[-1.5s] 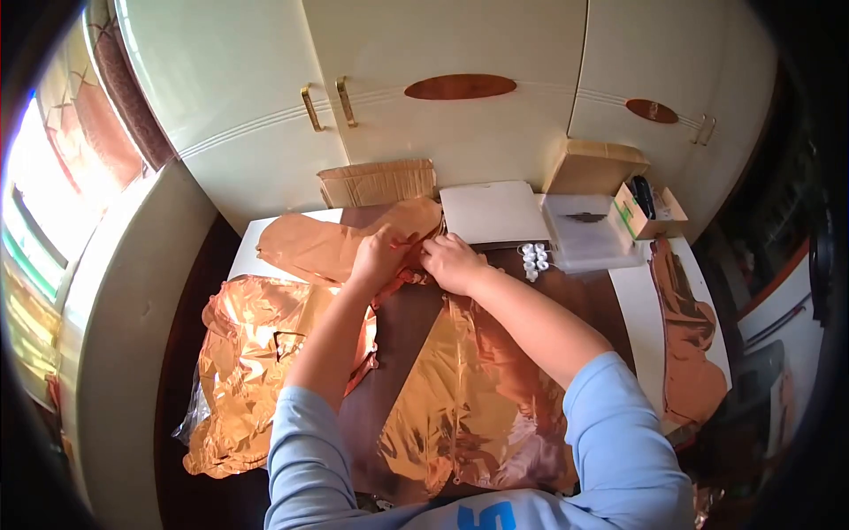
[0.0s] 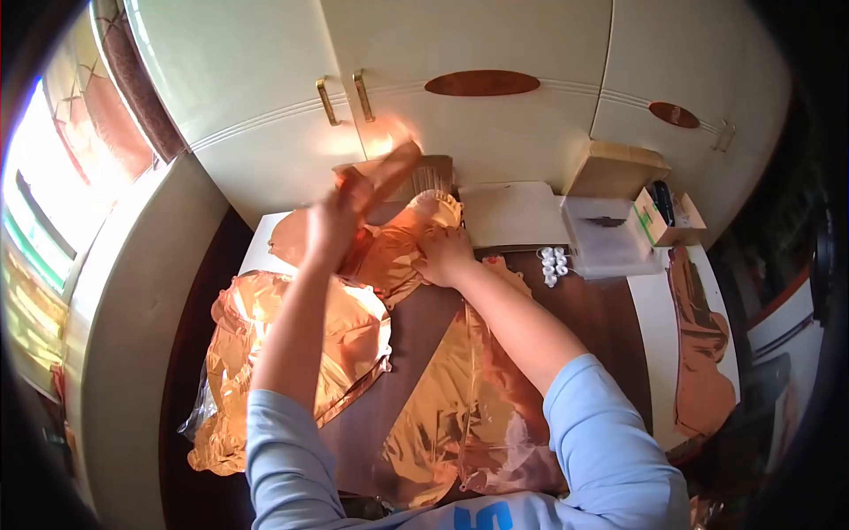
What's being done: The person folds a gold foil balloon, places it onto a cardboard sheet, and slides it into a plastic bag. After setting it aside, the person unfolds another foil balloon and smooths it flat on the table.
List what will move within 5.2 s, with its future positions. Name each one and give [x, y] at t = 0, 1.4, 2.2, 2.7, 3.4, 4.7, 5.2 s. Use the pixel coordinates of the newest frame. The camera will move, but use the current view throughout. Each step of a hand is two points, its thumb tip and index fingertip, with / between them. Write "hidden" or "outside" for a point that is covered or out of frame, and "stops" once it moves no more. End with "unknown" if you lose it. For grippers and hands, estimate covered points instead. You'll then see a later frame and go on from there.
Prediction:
small gold foil balloon: [374, 188] [543, 457] [533, 421] [530, 417] [537, 417] [526, 410] [519, 412]
left hand: [352, 193]/[347, 194] [480, 455]/[487, 413] [474, 457]/[483, 416] [453, 444]/[456, 406] [505, 409]/[509, 370] [516, 404]/[519, 368] [518, 402]/[519, 363]
right hand: [415, 263]/[421, 237] [688, 431]/[696, 418] [541, 492]/[539, 484] [548, 496]/[547, 487] [548, 495]/[545, 487] [567, 362]/[565, 344] [538, 383]/[534, 351]

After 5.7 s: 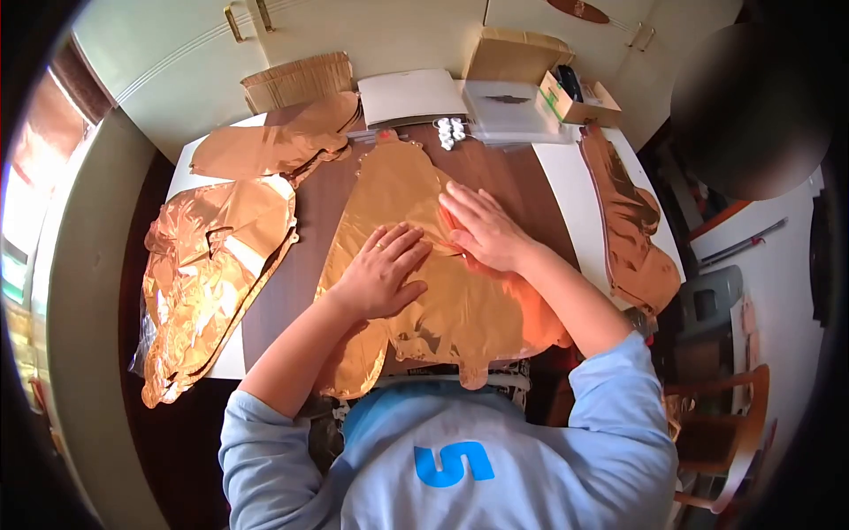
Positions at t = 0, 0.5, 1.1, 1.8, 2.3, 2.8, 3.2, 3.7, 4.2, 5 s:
small gold foil balloon: [435, 272] [440, 275] [432, 273] [433, 272] [436, 271] [440, 268] [444, 283] [445, 289] [430, 266] [428, 260]
large triangular gold foil balloon: [358, 347] [358, 347] [358, 347] [358, 347] [358, 347] [358, 347] [358, 347] [358, 347] [497, 257] [495, 262]
right hand: [451, 234]/[445, 194] [536, 345]/[517, 360] [455, 382]/[455, 371] [482, 320]/[480, 287] [475, 326]/[473, 287] [475, 328]/[475, 283] [474, 329]/[475, 282] [490, 380]/[487, 334] [543, 292]/[567, 266] [535, 294]/[547, 290]

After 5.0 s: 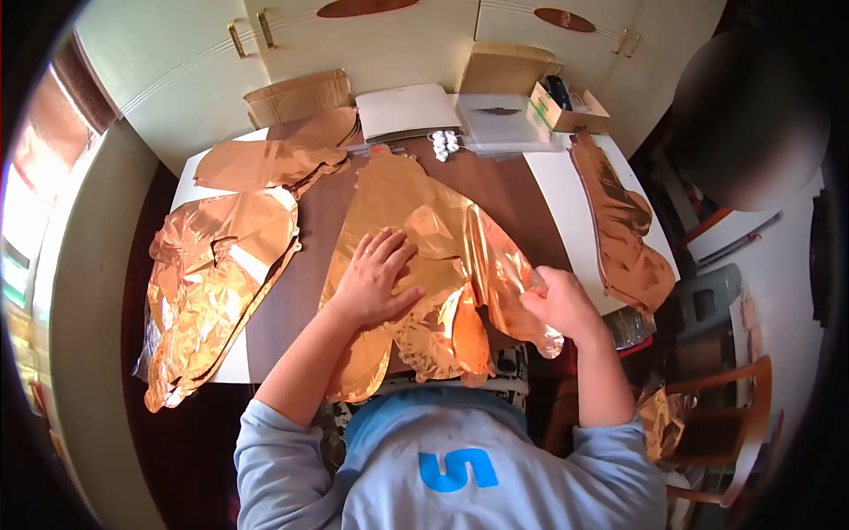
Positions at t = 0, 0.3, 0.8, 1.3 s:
small gold foil balloon: [424, 265] [396, 218] [394, 213] [397, 207]
large triangular gold foil balloon: [488, 265] [429, 274] [420, 282] [422, 276]
left hand: [419, 291]/[410, 246] [405, 276]/[407, 244] [398, 264]/[403, 236] [399, 258]/[404, 229]
right hand: [528, 295]/[540, 291] [422, 351]/[429, 338] [440, 281]/[443, 237] [440, 284]/[445, 236]

